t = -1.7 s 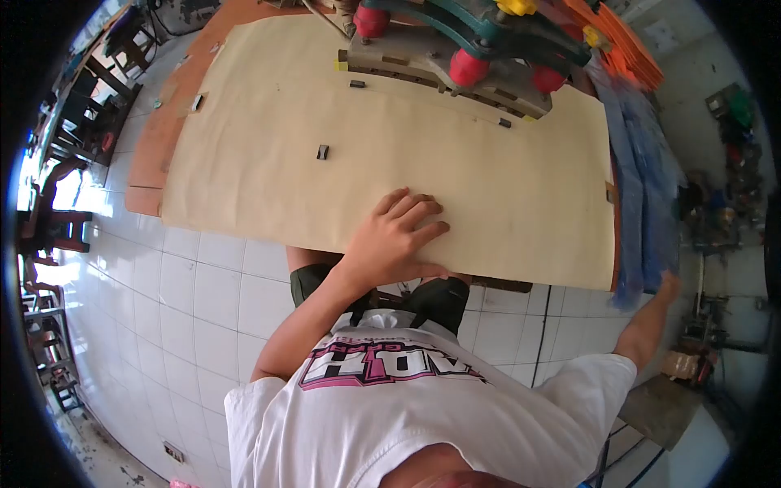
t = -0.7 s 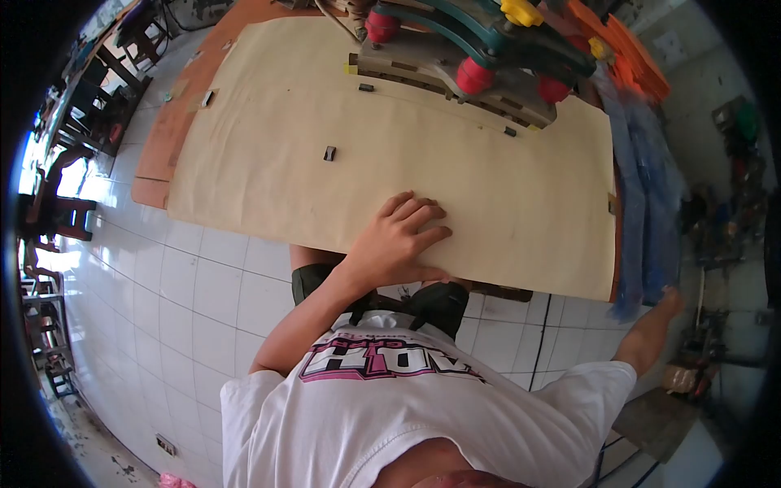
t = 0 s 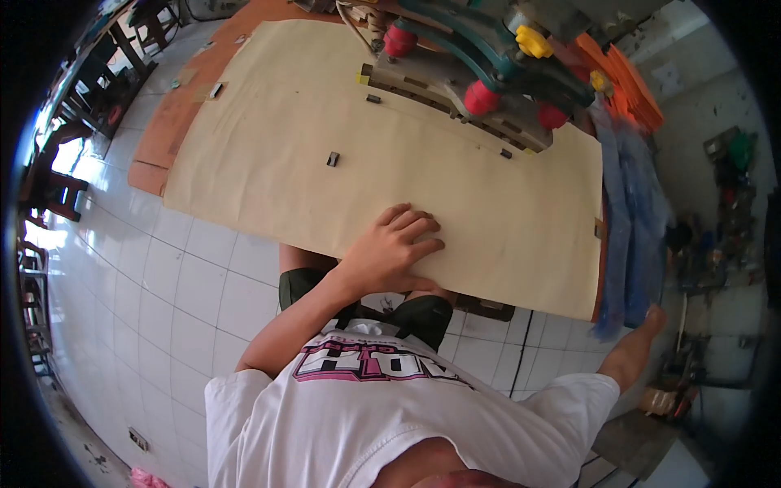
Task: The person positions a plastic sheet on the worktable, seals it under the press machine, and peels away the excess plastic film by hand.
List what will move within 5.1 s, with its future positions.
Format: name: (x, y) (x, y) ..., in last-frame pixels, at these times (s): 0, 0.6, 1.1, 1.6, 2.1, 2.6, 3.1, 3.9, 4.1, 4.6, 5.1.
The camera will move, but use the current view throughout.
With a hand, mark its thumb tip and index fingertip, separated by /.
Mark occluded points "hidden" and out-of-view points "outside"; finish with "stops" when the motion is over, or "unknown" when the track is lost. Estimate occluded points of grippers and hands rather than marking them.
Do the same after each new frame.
clear plastic sheet: hidden hidden hidden (645, 223) (649, 225) (652, 227) (667, 245) (470, 292) (438, 299) (419, 297) (435, 309)
right hand: (652, 305)/(651, 313) (650, 302)/(652, 309) (636, 286)/(646, 287) (637, 293)/(641, 287) (644, 292)/(643, 291) (670, 287)/(668, 287) (706, 265)/(703, 258) (439, 309)/(447, 290) (404, 327)/(409, 297) (403, 356)/(391, 332) (486, 305)/(462, 308)

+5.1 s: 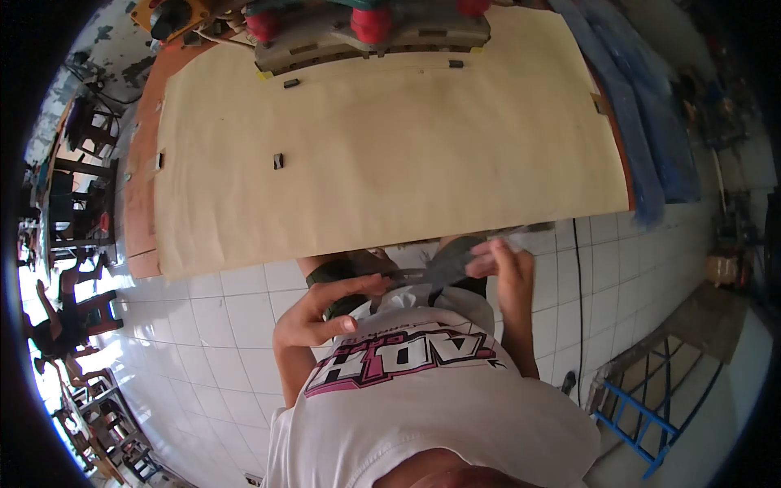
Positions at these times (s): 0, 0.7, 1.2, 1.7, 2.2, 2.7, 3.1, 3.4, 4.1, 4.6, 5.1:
clear plastic sheet: (439, 264) (457, 304) (411, 274) (413, 266) (393, 230) (389, 164) (375, 160) (369, 161) (360, 162) (382, 171) (363, 160)
left hand: (353, 324)/(372, 273) (372, 331)/(403, 288) (359, 288)/(366, 296) (322, 281)/(330, 292) (290, 233)/(287, 250) (284, 116)/(269, 121) (280, 124)/(275, 118) (282, 120)/(286, 109) (280, 113)/(282, 110) unknown
right hand: (498, 237)/(475, 248) (560, 283)/(560, 285) (429, 279)/(430, 271) (522, 238)/(528, 236) (517, 189)/(516, 182) (479, 80)/(483, 91) (473, 80)/(472, 83) (467, 86)/(466, 85) (458, 88)/(456, 86) (456, 88)/(455, 86) (459, 86)/(457, 80)

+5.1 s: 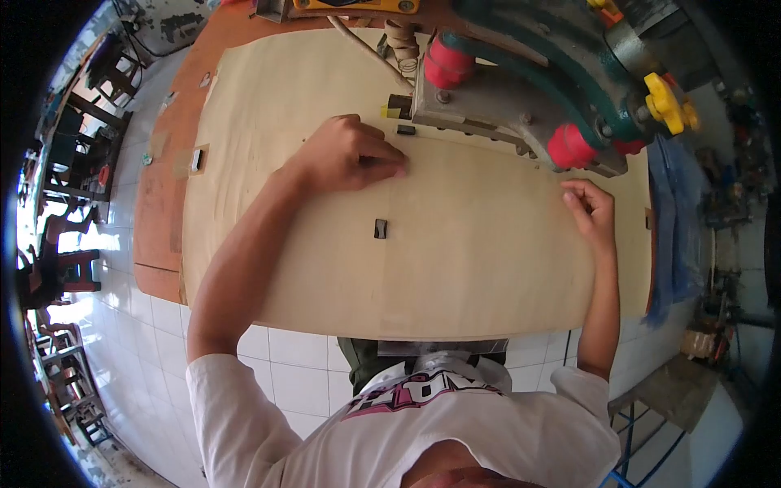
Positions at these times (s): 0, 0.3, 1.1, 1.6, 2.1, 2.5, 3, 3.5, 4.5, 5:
right hand: (566, 195)/(565, 186) (565, 194)/(564, 186) (571, 193)/(567, 183) (571, 195)/(568, 183) (569, 194)/(569, 182) (565, 200)/(570, 179) (565, 200)/(571, 179) (565, 200)/(570, 180) (584, 194)/(590, 205) (588, 195)/(598, 210)

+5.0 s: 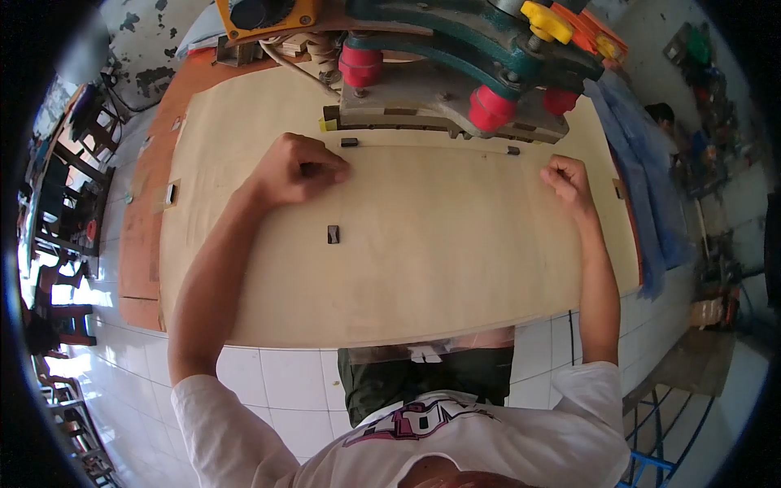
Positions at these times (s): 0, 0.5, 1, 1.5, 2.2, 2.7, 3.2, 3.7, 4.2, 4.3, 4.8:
left hand: (334, 176)/(341, 170) (337, 176)/(342, 169) (337, 175)/(341, 169) (338, 174)/(342, 168) (333, 175)/(332, 170) (321, 155)/(322, 153) (336, 180)/(341, 163) stops
right hand: (543, 171)/(556, 185) (541, 175)/(554, 185) (538, 175)/(552, 185) (538, 178)/(548, 186) (539, 180)/(549, 189) (538, 180)/(548, 188) (526, 189)/(523, 172) stops

